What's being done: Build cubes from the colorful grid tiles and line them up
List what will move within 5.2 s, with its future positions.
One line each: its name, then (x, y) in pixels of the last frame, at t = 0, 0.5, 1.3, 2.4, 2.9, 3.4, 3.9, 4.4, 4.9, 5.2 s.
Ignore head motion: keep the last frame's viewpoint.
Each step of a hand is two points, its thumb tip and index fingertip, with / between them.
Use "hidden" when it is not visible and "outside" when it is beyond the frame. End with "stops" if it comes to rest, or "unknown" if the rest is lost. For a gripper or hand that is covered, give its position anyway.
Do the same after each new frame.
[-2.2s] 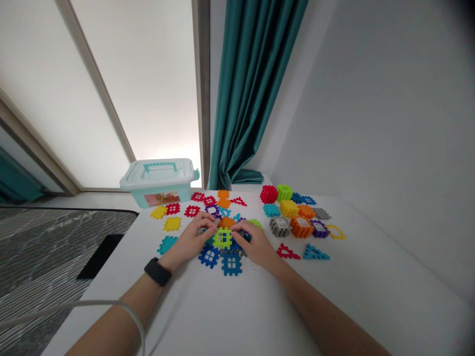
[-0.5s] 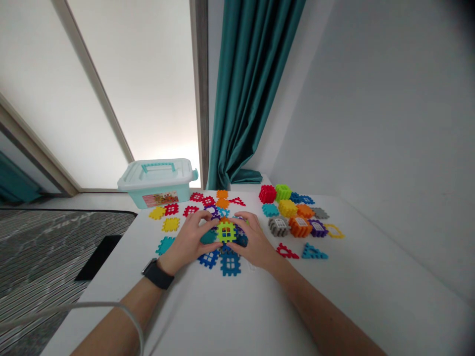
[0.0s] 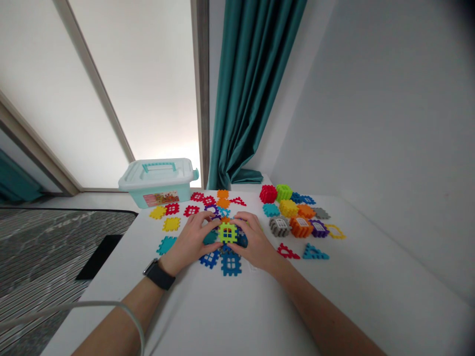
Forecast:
lime green window grid tile: (228, 232) (228, 231) (268, 223) (295, 201) (291, 188) (286, 187) stops
left hand: (219, 243)/(222, 224) (220, 242)/(222, 223) (263, 234)/(261, 216) (287, 208)/(286, 196) (276, 195)/(275, 193) (273, 194)/(273, 193) stops
right hand: (231, 242)/(228, 224) (230, 241)/(227, 224) (271, 233)/(272, 218) (299, 208)/(297, 200) (296, 193)/(295, 188) (290, 192)/(290, 188) (291, 192)/(290, 187) (289, 189)/(287, 184) stops

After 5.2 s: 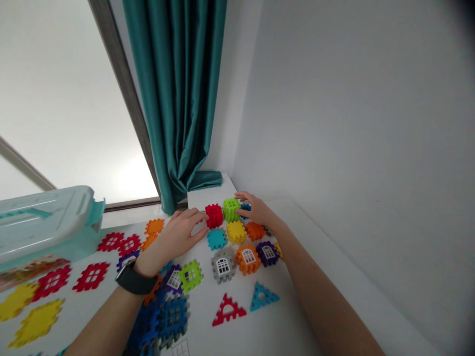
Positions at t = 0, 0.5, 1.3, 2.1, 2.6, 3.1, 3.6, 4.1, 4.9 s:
red window grid tile: (91, 276) (91, 276) (91, 276) (91, 276) (91, 276) (91, 276) (91, 276) (98, 280) (96, 293)
left hand: (207, 228)/(210, 222) (207, 228)/(209, 223) (207, 230)/(209, 224) (207, 244)/(208, 236) (162, 263)/(167, 253) (88, 309)/(99, 297) (44, 315)/(63, 303) (77, 309)/(88, 297) (82, 316)/(87, 293)
right hand: (237, 210)/(234, 195) (238, 213)/(234, 197) (238, 213)/(235, 197) (229, 233)/(224, 221) (196, 252)/(190, 240) (143, 311)/(133, 296) (141, 314)/(135, 300) (142, 317)/(135, 308) (147, 317)/(137, 309)

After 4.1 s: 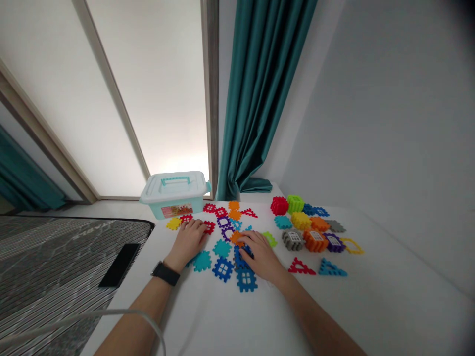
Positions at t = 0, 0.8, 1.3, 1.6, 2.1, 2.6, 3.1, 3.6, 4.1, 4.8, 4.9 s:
red window grid tile: (208, 226) (208, 233) (228, 242) (234, 248) (235, 247) (236, 244) (237, 248) (237, 244) stops
left hand: (206, 235)/(208, 232) (208, 239)/(209, 229) (227, 250)/(231, 237) (232, 257)/(236, 244) (232, 259)/(236, 240) (226, 249)/(229, 247) (231, 248)/(233, 243) (231, 255)/(232, 237) (231, 252)/(231, 235) stops
right hand: (241, 251)/(236, 245) (244, 252)/(238, 245) (244, 255)/(238, 236) (241, 258)/(237, 239) (242, 258)/(238, 240) (241, 255)/(239, 239) (246, 244)/(245, 249) (245, 248)/(243, 239) stops

